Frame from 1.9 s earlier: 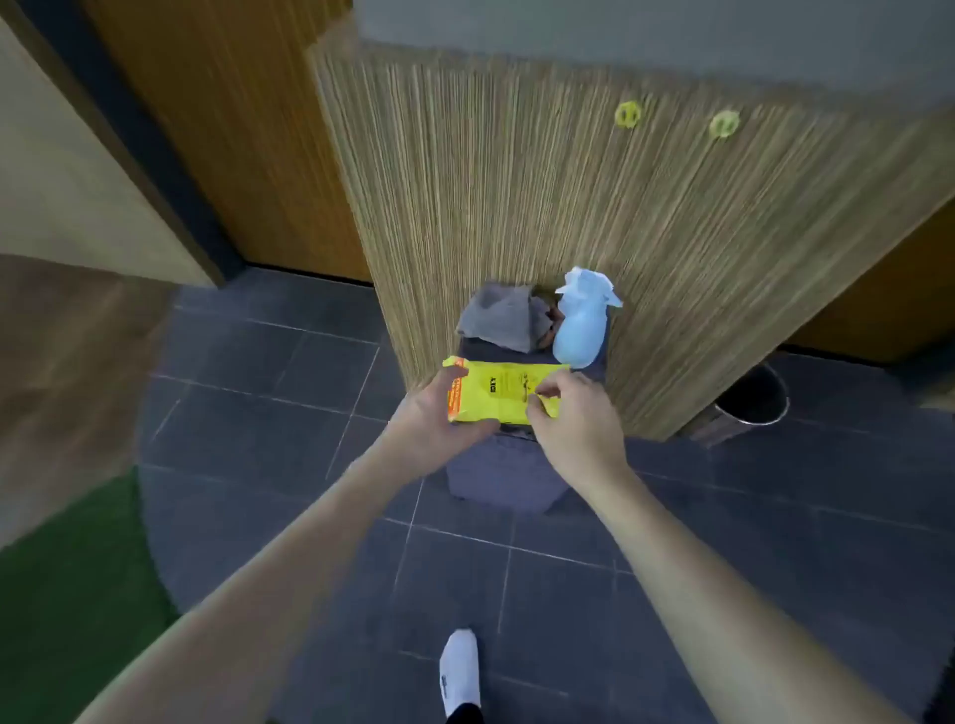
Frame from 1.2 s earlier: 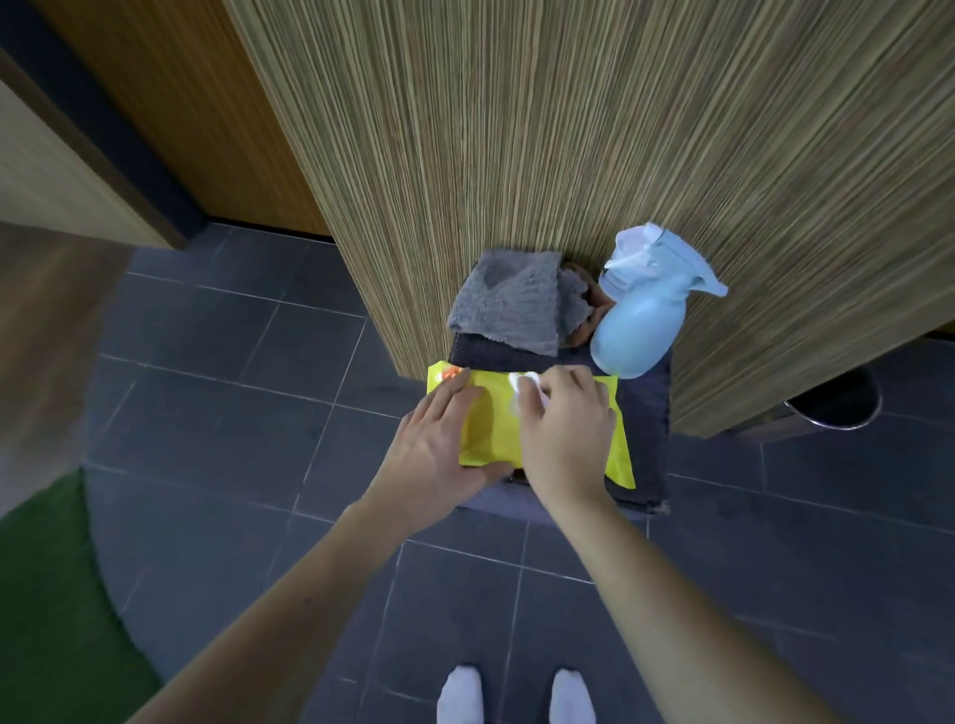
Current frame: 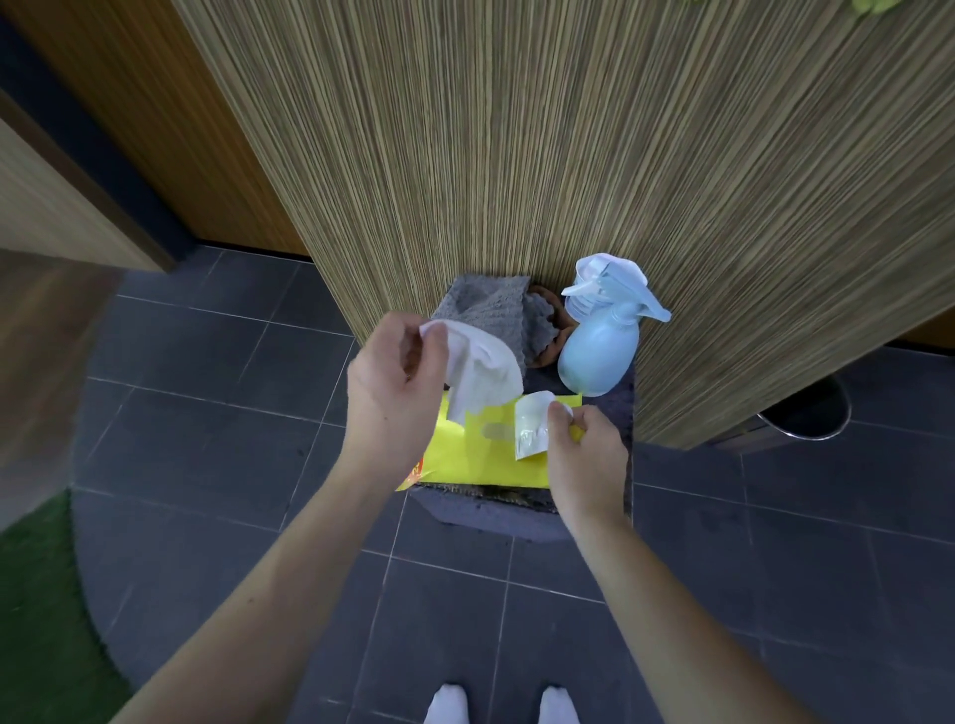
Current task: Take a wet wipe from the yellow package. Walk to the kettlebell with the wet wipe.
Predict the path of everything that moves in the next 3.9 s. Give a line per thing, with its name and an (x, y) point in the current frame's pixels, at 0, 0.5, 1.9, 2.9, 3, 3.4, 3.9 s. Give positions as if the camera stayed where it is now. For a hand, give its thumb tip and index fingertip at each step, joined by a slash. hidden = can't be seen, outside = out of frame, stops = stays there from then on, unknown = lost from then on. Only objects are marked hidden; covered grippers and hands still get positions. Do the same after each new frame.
white wet wipe: (477, 367) (417, 371) hidden hidden hidden hidden hidden
left hand: (432, 325)/(436, 348) (377, 322)/(383, 368) unknown
right hand: (561, 402)/(555, 432) (442, 491)/(468, 422) unknown

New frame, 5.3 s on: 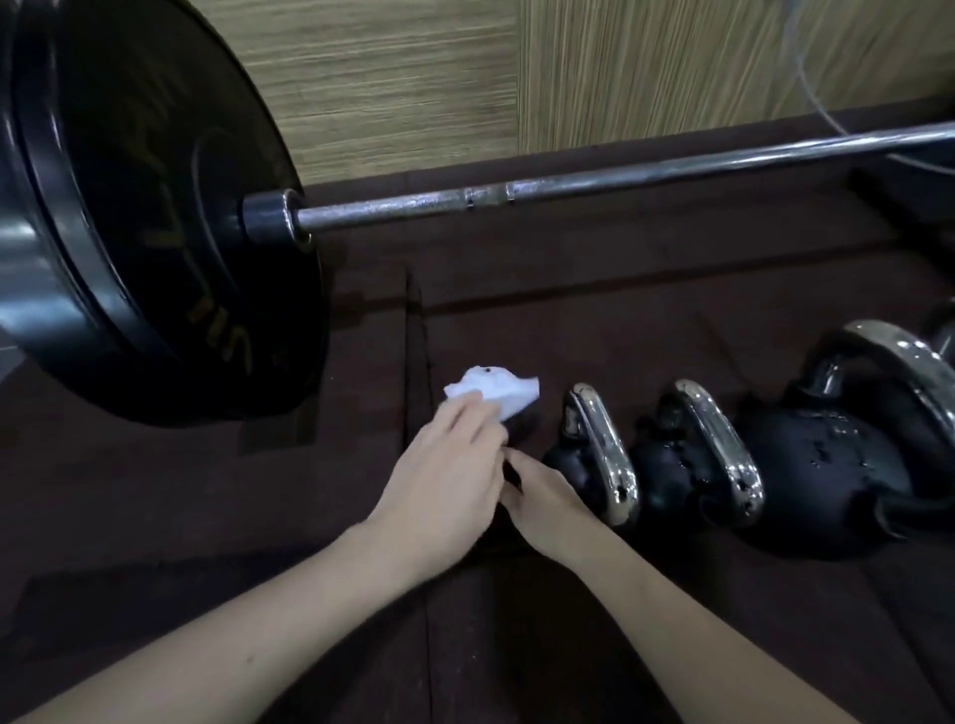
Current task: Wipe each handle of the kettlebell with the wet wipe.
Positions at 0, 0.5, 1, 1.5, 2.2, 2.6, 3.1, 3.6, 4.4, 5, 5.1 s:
white wet wipe: (494, 391) (486, 398) (428, 473) (479, 389) (479, 456) (506, 421) (458, 469) (453, 423) (441, 501) (534, 392) (555, 376)
left hand: (501, 457)/(505, 448) (481, 444)/(480, 384) (474, 526)/(489, 495) (449, 421)/(467, 439) (482, 529)/(487, 485) (486, 387)/(489, 409) (475, 510)/(458, 473) (475, 464)/(445, 399) (464, 528)/(443, 502) (512, 369)/(504, 399) (535, 362)/(535, 389)
right hand: (493, 480)/(495, 465) (484, 473)/(499, 446) (488, 473)/(496, 445) (489, 474)/(497, 448) (496, 478)/(494, 453) (490, 474)/(494, 451) (488, 476)/(499, 445) (490, 470)/(501, 443) (487, 475)/(500, 450) (526, 540)/(521, 513) (571, 567)/(574, 558)

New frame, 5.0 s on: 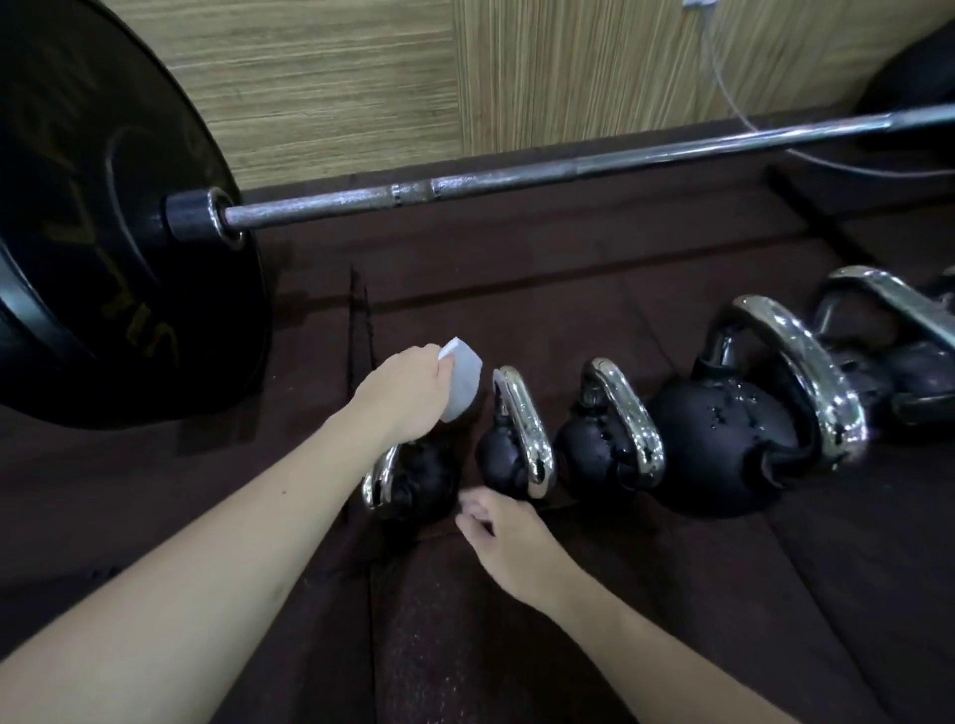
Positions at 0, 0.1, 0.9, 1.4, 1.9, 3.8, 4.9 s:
white wet wipe: (461, 376) (478, 360) (535, 385) (530, 383) (532, 386) (536, 384) (517, 422)
left hand: (438, 356)/(433, 384) (457, 346)/(460, 373) (513, 357)/(522, 391) (530, 367)/(528, 369) (535, 388)/(539, 369) (529, 373)/(538, 372) (533, 386)/(539, 373)
right hand: (459, 517)/(457, 494) (501, 539)/(505, 531) (514, 501)/(539, 420) (512, 502)/(535, 417) (493, 504)/(535, 434) (504, 508)/(532, 437) (502, 506)/(533, 432)

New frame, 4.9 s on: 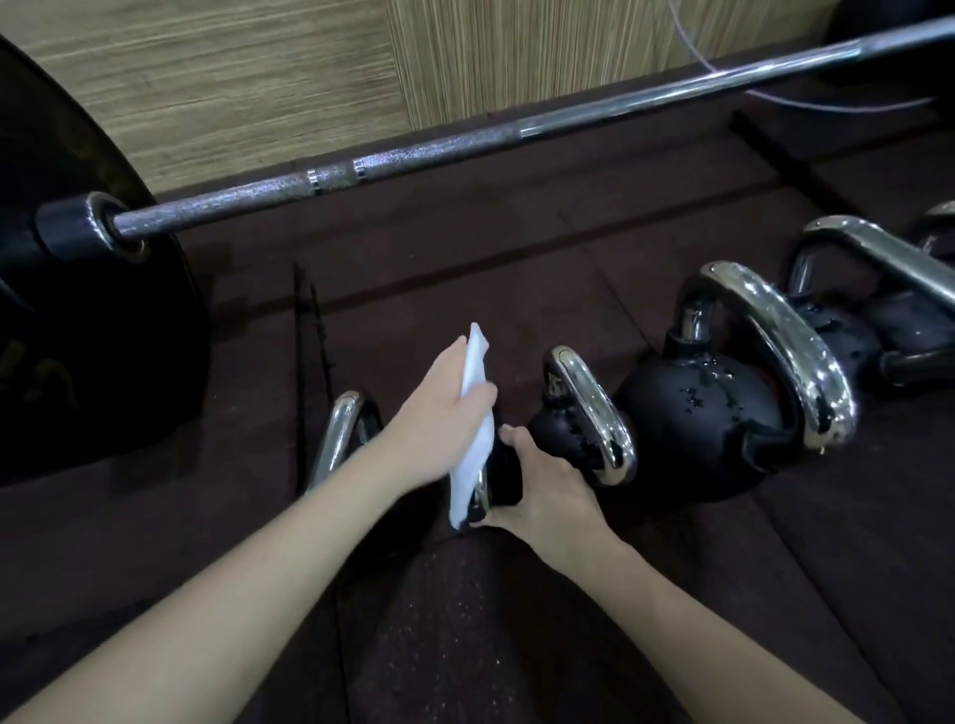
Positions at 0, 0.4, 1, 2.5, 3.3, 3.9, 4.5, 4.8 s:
white wet wipe: (475, 427) (473, 476) (474, 493) (634, 419) (600, 421) (600, 428) (537, 435) (623, 455)
left hand: (488, 385)/(495, 369) (509, 470)/(461, 377) (502, 443)/(483, 400) (627, 476)/(638, 402) (574, 451)/(606, 398) (595, 490)/(582, 417) (608, 359)/(585, 387) (639, 518)/(618, 478)
right hand: (470, 517)/(499, 431) (479, 505)/(500, 429) (477, 509)/(498, 432) (578, 486)/(595, 438) (574, 487)/(595, 435) (575, 488)/(608, 418) (573, 489)/(611, 420) (614, 462)/(599, 447)

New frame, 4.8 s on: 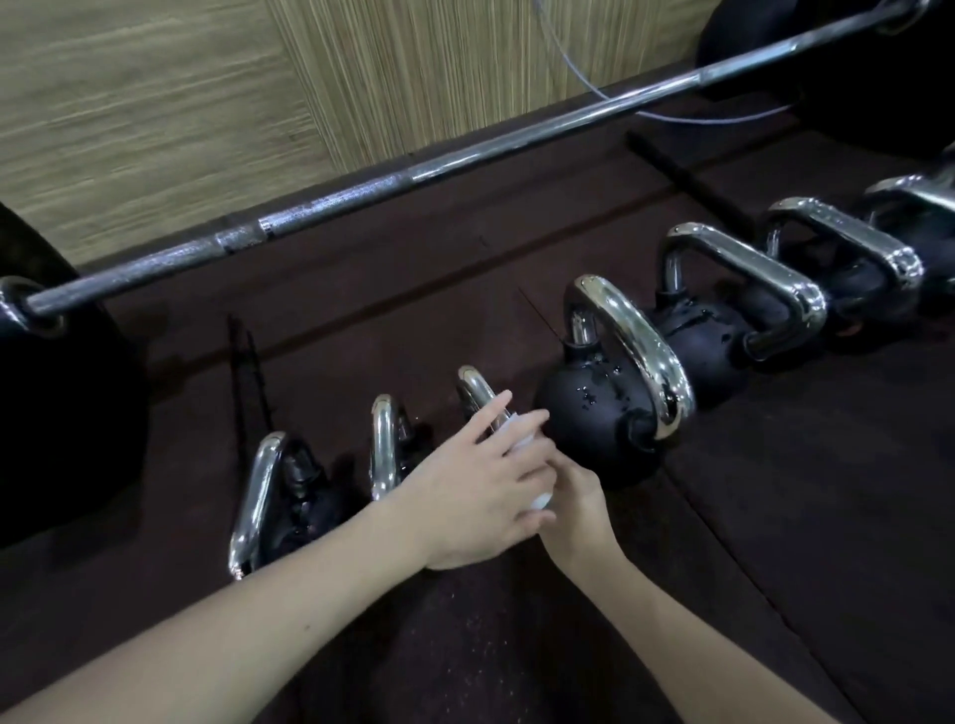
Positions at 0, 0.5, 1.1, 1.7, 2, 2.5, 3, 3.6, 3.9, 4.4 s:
white wet wipe: (528, 455) (517, 437) (504, 415) (703, 318) (638, 304) (657, 346) (659, 351) (611, 401) (604, 362) (634, 360)
left hand: (542, 510)/(529, 477) (548, 444)/(552, 415) (516, 391)/(527, 379) (682, 293)/(701, 266) (648, 293)/(657, 270) (622, 341)/(647, 291) (616, 342)/(617, 339) (664, 331)/(657, 333) (637, 282)/(622, 314) (676, 346)/(641, 331)
right hand: (529, 463)/(517, 451) (506, 493)/(519, 463) (496, 498)/(523, 425) (617, 479)/(666, 447) (621, 480)/(648, 352) (617, 474)/(640, 368) (620, 471)/(638, 376) (610, 476)/(662, 358) stops

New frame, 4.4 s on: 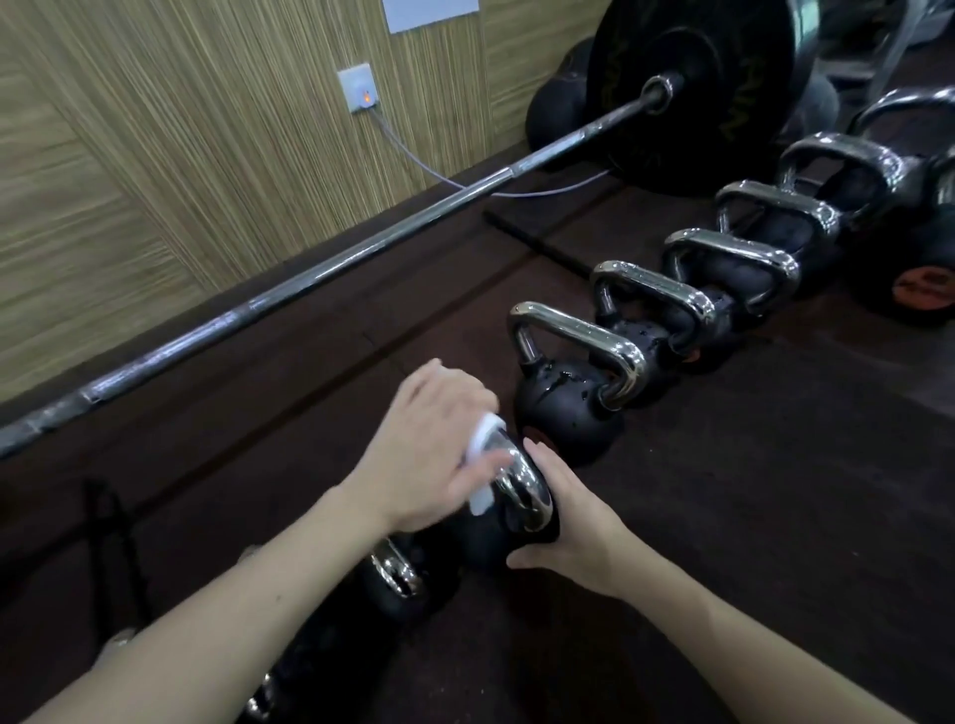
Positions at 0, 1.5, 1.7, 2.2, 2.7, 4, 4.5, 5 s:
white wet wipe: (483, 455) (533, 461) (458, 430) (529, 492) (471, 426) (597, 367) (552, 305) (632, 383)
left hand: (510, 439)/(491, 421) (541, 509)/(559, 494) (494, 462)/(470, 413) (538, 572)/(526, 461) (445, 426)/(468, 383) (614, 328)/(583, 337) (544, 285)/(547, 323) (642, 372)/(622, 370)
right hand: (507, 564)/(527, 435) (497, 561)/(511, 458) (509, 569)/(524, 441) (549, 573)/(547, 460) (658, 454)/(664, 415) (598, 431)/(582, 362) (597, 434)/(583, 352) (602, 429)/(580, 374)

